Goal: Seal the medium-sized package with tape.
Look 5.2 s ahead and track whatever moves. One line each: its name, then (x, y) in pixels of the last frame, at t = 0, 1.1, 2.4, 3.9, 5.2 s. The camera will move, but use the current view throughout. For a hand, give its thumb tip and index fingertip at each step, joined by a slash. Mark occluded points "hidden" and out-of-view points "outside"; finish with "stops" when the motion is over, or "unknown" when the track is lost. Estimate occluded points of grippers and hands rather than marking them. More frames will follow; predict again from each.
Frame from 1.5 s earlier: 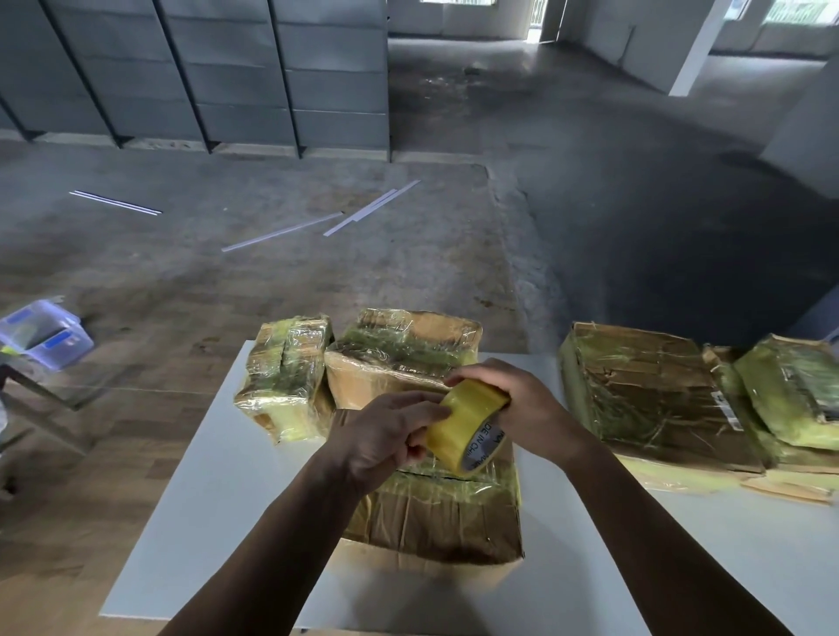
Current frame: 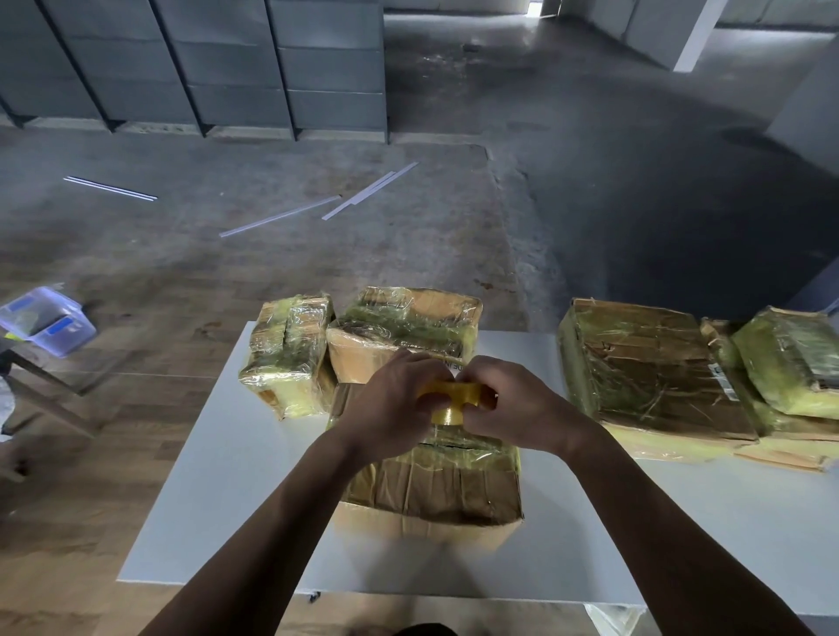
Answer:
yellow tape roll: (452, 400) (455, 406) (442, 401) (437, 386) (417, 349)
left hand: (444, 395)/(452, 390) (450, 399)/(454, 397) (441, 399)/(444, 396) (434, 388)/(442, 379) (430, 383)/(433, 378)
right hand: (457, 412)/(455, 401) (468, 407)/(460, 405) (467, 396)/(450, 404) (459, 380)/(445, 383) (447, 372)/(460, 367)

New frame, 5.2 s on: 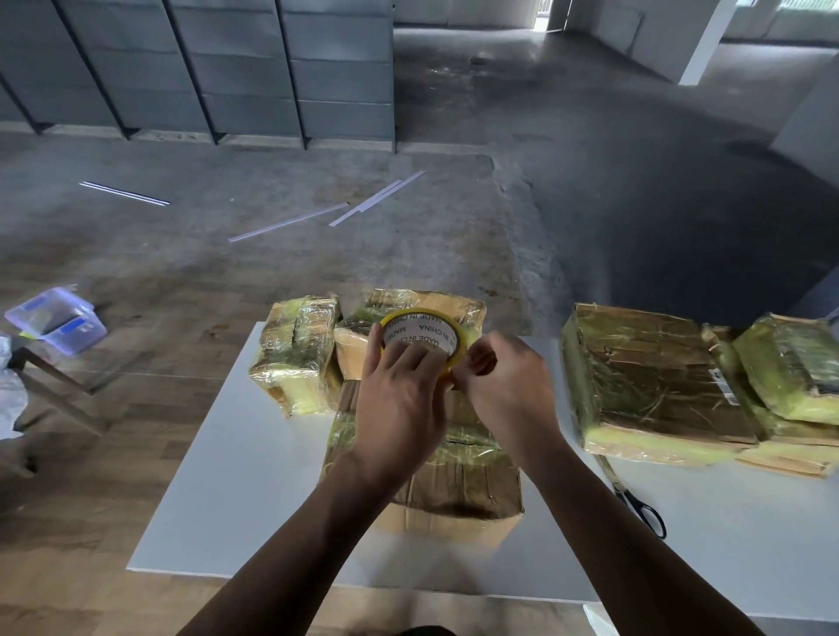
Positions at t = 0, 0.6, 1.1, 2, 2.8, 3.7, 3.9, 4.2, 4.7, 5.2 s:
yellow tape roll: (423, 344) (426, 350) (435, 355) (414, 324) (430, 348) (435, 375) (437, 379) (428, 387) (433, 402) (432, 411)
left hand: (435, 376)/(438, 372) (439, 374)/(443, 359) (433, 367)/(443, 346) (407, 319)/(414, 309) (401, 323)/(412, 309) (405, 358)/(408, 357) (416, 363)/(410, 367) (396, 374)/(398, 377) (380, 380)/(380, 388) (381, 384)/(369, 394)
right hand: (451, 366)/(464, 361) (446, 354)/(456, 361) (457, 345)/(451, 354) (500, 336)/(505, 352) (438, 365)/(438, 327) (422, 412)/(429, 347) (430, 408)/(430, 347) (430, 416)/(424, 358) (422, 416)/(412, 364) (437, 432)/(434, 383)

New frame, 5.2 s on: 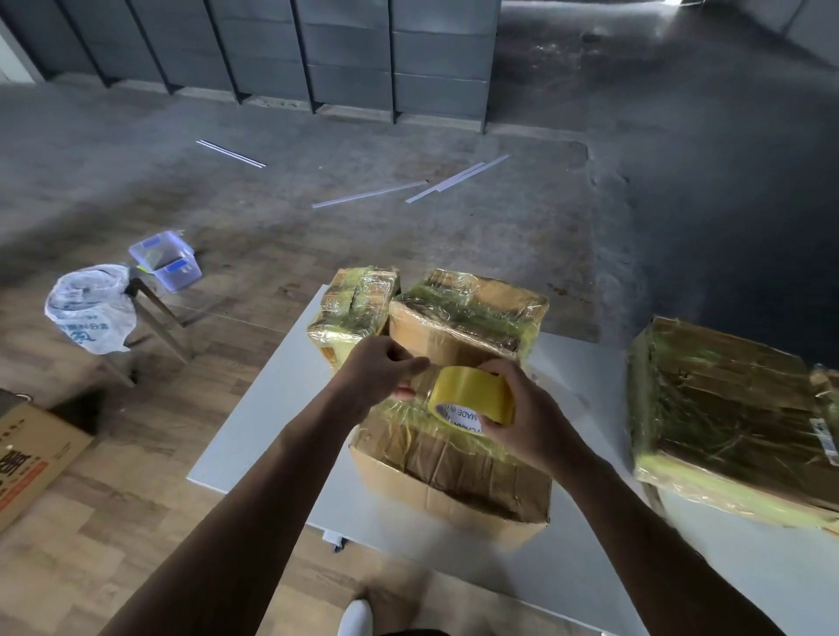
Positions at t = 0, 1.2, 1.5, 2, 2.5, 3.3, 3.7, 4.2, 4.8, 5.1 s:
yellow tape roll: (471, 399) (413, 397) (413, 398) (413, 401) (414, 400) (410, 395) (448, 412) (453, 407) (456, 409) (504, 432)
medium brown cardboard box: (454, 460) (454, 460) (454, 460) (454, 460) (454, 460) (460, 449) stops
left hand: (423, 362)/(410, 369) (328, 378)/(320, 387) (343, 398)/(332, 405) (380, 415)/(380, 428) (377, 425)/(370, 431) (383, 386)/(382, 394) (373, 383)/(376, 389) (404, 389)/(383, 396) stops
right hand: (471, 420)/(478, 371) (406, 389)/(391, 359) (406, 393)/(390, 362) (408, 405)/(394, 368) (410, 404)/(394, 370) (410, 407)/(394, 361) (449, 419)/(426, 382) (451, 422)/(443, 382) (459, 422)/(435, 372) (503, 431)/(470, 387)

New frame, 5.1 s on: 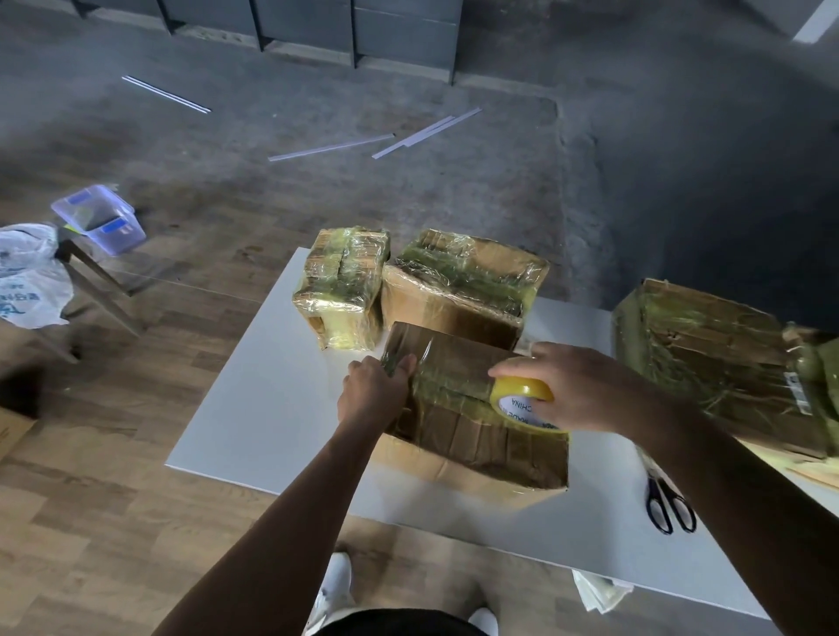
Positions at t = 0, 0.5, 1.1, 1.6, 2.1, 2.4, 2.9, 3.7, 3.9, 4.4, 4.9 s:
yellow tape roll: (524, 403) (526, 399) (573, 423) (583, 421) (579, 426) (577, 425) (600, 446) (618, 474) stops
left hand: (408, 355)/(377, 368) (447, 389)/(453, 373) (439, 395)/(454, 375) (452, 396)/(468, 374) (495, 492)/(493, 369) (495, 484)/(488, 362) (497, 484)/(491, 369) (497, 485)/(483, 385) (496, 480)/(500, 400) (514, 496)/(518, 409) (526, 498)/(547, 412)
right hand: (521, 401)/(487, 357) (525, 401)/(496, 352) (569, 418)/(533, 382) (580, 428)/(556, 383) (575, 426)/(556, 388) (571, 426)/(552, 384) (591, 436)/(562, 398) (603, 454)/(562, 422) stops

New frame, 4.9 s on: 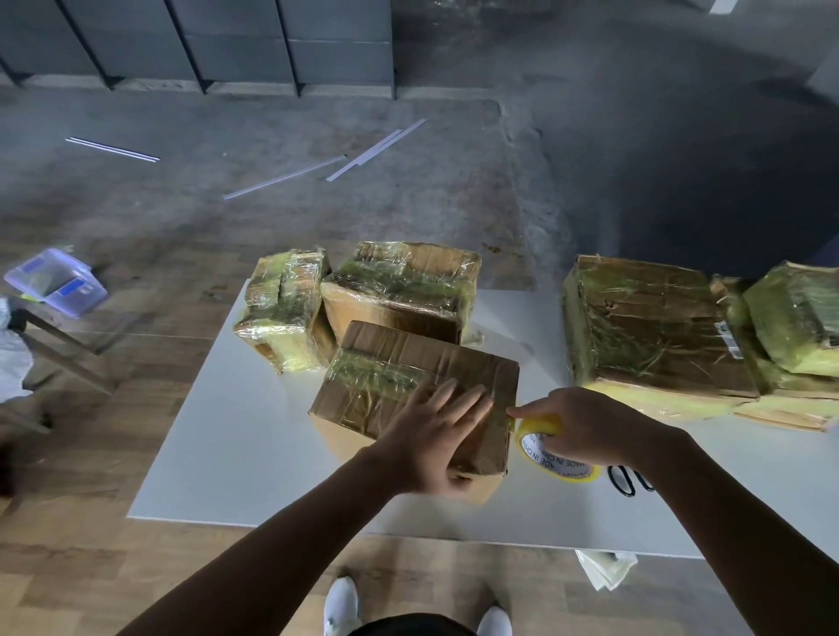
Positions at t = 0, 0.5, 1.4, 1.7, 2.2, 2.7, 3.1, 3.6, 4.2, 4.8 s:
yellow tape roll: (553, 449) (550, 450) (544, 424) (543, 432) (532, 455) (527, 328) (412, 336) (450, 372) (516, 363) (519, 414)
medium brown cardboard box: (417, 405) (415, 406) (416, 399) (415, 399) (413, 400) (462, 385) (401, 398) (391, 386) (400, 381) (412, 386)
left hand: (474, 485)/(485, 398) (414, 406)/(401, 357) (483, 486)/(502, 420) (488, 484)/(506, 415) (491, 460)/(516, 408) (461, 419)/(455, 330) (384, 442)/(365, 345) (368, 452)/(347, 360) (413, 459)/(385, 326) (422, 459)/(417, 354)
right hand: (543, 435)/(503, 405) (541, 434)/(503, 407) (543, 430)/(524, 386) (548, 440)/(539, 394) (529, 456)/(516, 414) (528, 326)/(523, 277) (423, 353)/(413, 292) (460, 358)/(413, 324) (494, 385)/(481, 329) (515, 417)/(494, 382)

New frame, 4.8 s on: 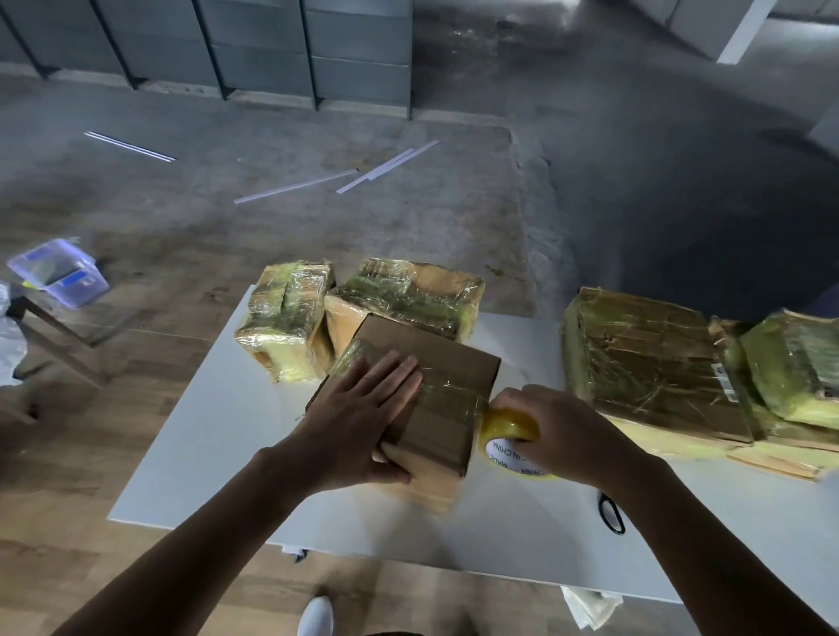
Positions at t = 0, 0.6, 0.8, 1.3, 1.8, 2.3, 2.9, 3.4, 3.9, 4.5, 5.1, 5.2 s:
yellow tape roll: (514, 442) (517, 447) (515, 444) (506, 401) (404, 374) (420, 402) (480, 417) (486, 415) (539, 442) (562, 462) (524, 462) (526, 463)
medium brown cardboard box: (409, 407) (406, 405) (404, 405) (394, 402) (390, 411) (397, 433) (406, 430) (400, 429) (405, 428) stops
left hand: (414, 482)/(417, 374) (461, 499)/(466, 390) (458, 484)/(475, 383) (442, 471)/(450, 389) (347, 462)/(331, 379) (369, 494)/(350, 401) (378, 501)/(355, 403) (420, 497)/(406, 397) (424, 485)/(431, 397) (424, 486)/(432, 397) (488, 499)/(479, 407) (493, 505)/(493, 411)
right hand: (509, 445)/(490, 408) (512, 445)/(500, 417) (507, 446)/(495, 410) (508, 409)/(503, 360) (413, 388)/(387, 338) (426, 410)/(391, 369) (481, 423)/(459, 382) (489, 429)/(472, 378) (531, 447)/(510, 402) (554, 472)/(536, 431) (520, 466)/(505, 430) (522, 465)/(507, 430)

